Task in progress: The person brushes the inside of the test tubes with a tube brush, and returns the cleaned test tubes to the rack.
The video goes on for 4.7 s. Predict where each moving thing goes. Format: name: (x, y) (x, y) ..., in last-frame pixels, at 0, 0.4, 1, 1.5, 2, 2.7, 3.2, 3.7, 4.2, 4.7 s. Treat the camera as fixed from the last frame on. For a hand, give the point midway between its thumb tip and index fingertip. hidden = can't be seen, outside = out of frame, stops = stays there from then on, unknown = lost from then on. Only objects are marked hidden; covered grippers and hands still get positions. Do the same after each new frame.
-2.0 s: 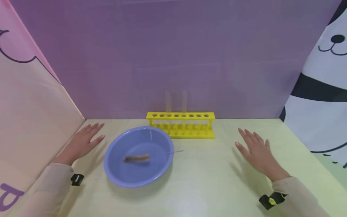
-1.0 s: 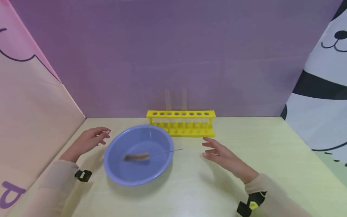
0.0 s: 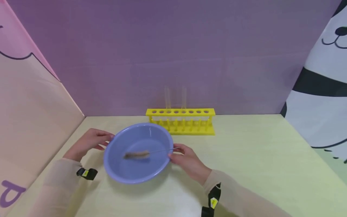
blue plastic basin: (138, 153) (139, 153) (139, 154) (139, 154) (143, 155) (153, 155) (162, 156) (169, 157) (176, 157) (182, 158)
wire-handled tube brush: (147, 154) (147, 154) (147, 154) (148, 154) (152, 155) (160, 155) (169, 156) (176, 156) (182, 157) (188, 157)
left hand: (115, 136) (114, 140) (114, 142) (116, 142) (119, 143) (128, 144) (135, 146) (141, 146) (147, 147) (152, 148)
right hand: (170, 151) (170, 151) (169, 152) (170, 153) (175, 153) (185, 153) (194, 153) (202, 153) (208, 153) (215, 153)

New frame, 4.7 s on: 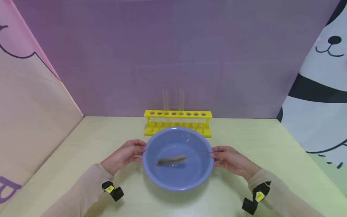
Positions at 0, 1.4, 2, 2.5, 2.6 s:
left hand: (149, 148) (146, 140) (151, 120) (160, 110) (162, 109)
right hand: (210, 155) (217, 146) (216, 151) stops

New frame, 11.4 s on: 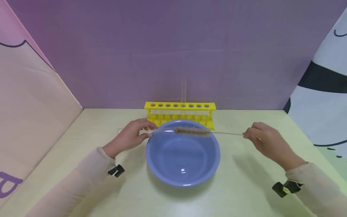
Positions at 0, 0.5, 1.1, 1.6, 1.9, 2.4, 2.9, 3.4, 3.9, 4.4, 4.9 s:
wire-handled tube brush: (208, 133) (207, 134) (202, 135) (197, 135) (196, 134) (194, 135) (193, 135) (190, 135) (187, 134) (184, 136) (182, 139)
clear glass test tube: (147, 131) (149, 132) (150, 131) (150, 132) (151, 132) (152, 133) (152, 135) (154, 135) (156, 136) (157, 136) (159, 139)
left hand: (155, 133) (156, 134) (157, 134) (157, 134) (158, 134) (159, 136) (161, 137) (163, 136) (163, 136) (164, 136) (166, 139)
right hand: (246, 137) (244, 139) (239, 145) (234, 143) (233, 142) (230, 142) (229, 141) (227, 140) (224, 138) stops

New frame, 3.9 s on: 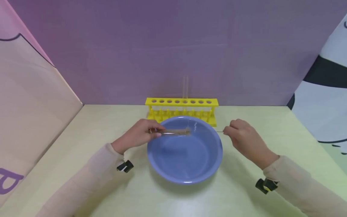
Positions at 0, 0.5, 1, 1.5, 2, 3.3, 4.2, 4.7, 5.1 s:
wire-handled tube brush: (188, 131) (186, 133) (184, 136) (180, 136) (177, 135) (172, 135) stops
clear glass test tube: (157, 133) (158, 133) (160, 136) (162, 136) (163, 136) (167, 137) stops
left hand: (164, 133) (165, 133) (167, 136) (170, 136) (173, 136) (177, 137) stops
right hand: (226, 135) (225, 134) (224, 135) (219, 137) (216, 138) stops

